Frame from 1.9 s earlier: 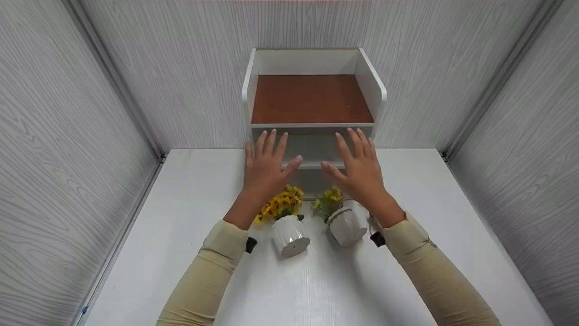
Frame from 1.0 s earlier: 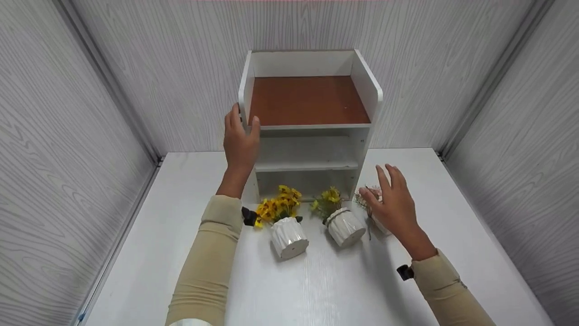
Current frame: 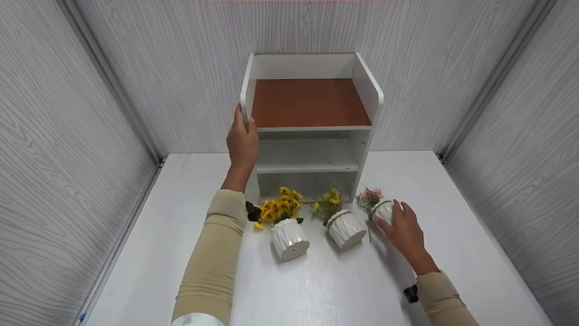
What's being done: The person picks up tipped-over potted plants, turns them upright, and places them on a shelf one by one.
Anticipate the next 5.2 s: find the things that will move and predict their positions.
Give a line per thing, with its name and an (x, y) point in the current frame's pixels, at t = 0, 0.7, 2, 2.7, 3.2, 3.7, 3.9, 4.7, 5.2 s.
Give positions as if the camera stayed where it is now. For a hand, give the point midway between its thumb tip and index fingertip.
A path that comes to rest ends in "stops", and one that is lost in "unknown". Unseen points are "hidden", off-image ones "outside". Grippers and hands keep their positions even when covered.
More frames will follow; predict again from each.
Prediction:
white pot with pink flowers: (380, 208) (382, 209) (400, 219) (398, 222) (388, 218) (387, 217) (386, 217) (385, 217) (389, 207)
right hand: (382, 205) (385, 209) (403, 225) (396, 226) (385, 221) (386, 216) (387, 212) (382, 212) (385, 202)

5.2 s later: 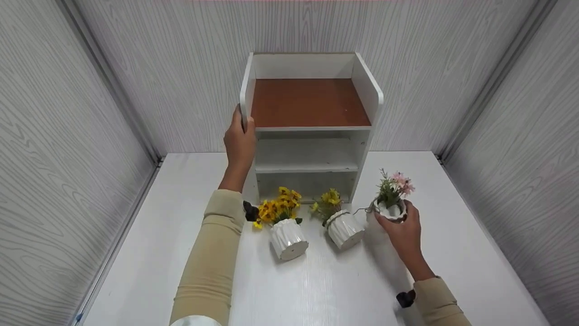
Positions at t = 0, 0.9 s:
white pot with pink flowers: (389, 207) (372, 167)
right hand: (385, 202) (370, 164)

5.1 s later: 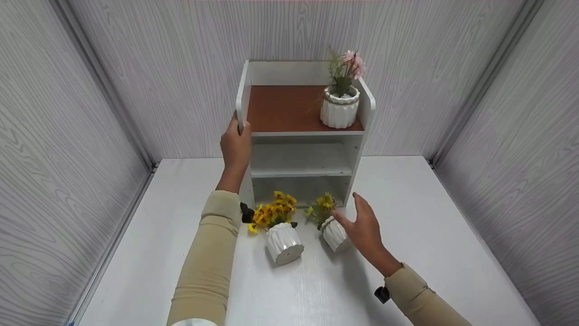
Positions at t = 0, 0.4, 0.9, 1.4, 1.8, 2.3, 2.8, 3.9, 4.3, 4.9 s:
white pot with yellow and pink daisies: (330, 225) (333, 224) (334, 224) (340, 224) (346, 228) (351, 235) (346, 234) (336, 225) stops

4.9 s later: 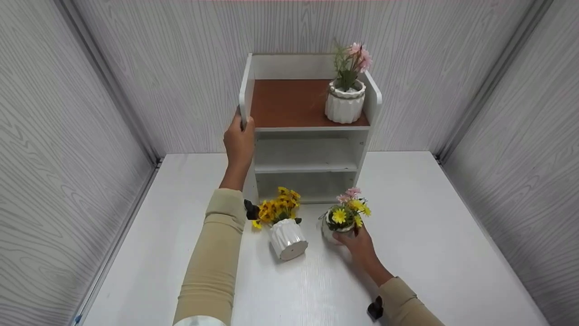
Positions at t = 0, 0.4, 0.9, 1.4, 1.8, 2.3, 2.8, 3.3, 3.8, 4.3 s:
white pot with yellow and pink daisies: (340, 222) (340, 222) (340, 222) (339, 220) (338, 202) (331, 170) (317, 132) (310, 108) (307, 99) (304, 92)
right hand: (340, 217) (337, 218) (336, 218) (336, 215) (336, 199) (327, 165) (313, 127) (305, 101) (303, 92) (301, 90)

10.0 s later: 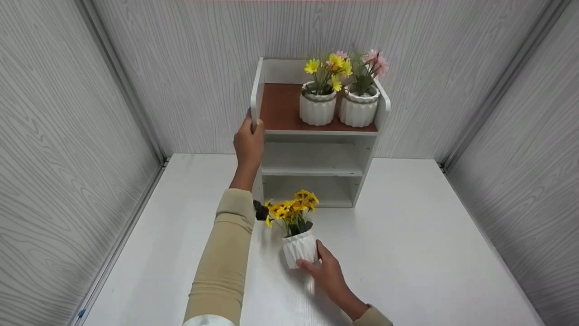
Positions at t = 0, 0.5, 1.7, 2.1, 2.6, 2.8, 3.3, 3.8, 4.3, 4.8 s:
white pot with sunflowers: (299, 236) (301, 242) (302, 233) (302, 233) (303, 233) (303, 233) (302, 232) (303, 231) (311, 212) (309, 170)
right hand: (302, 244) (304, 251) (301, 236) (303, 234) (301, 228) (299, 228) (298, 228) (299, 227) (307, 209) (303, 169)

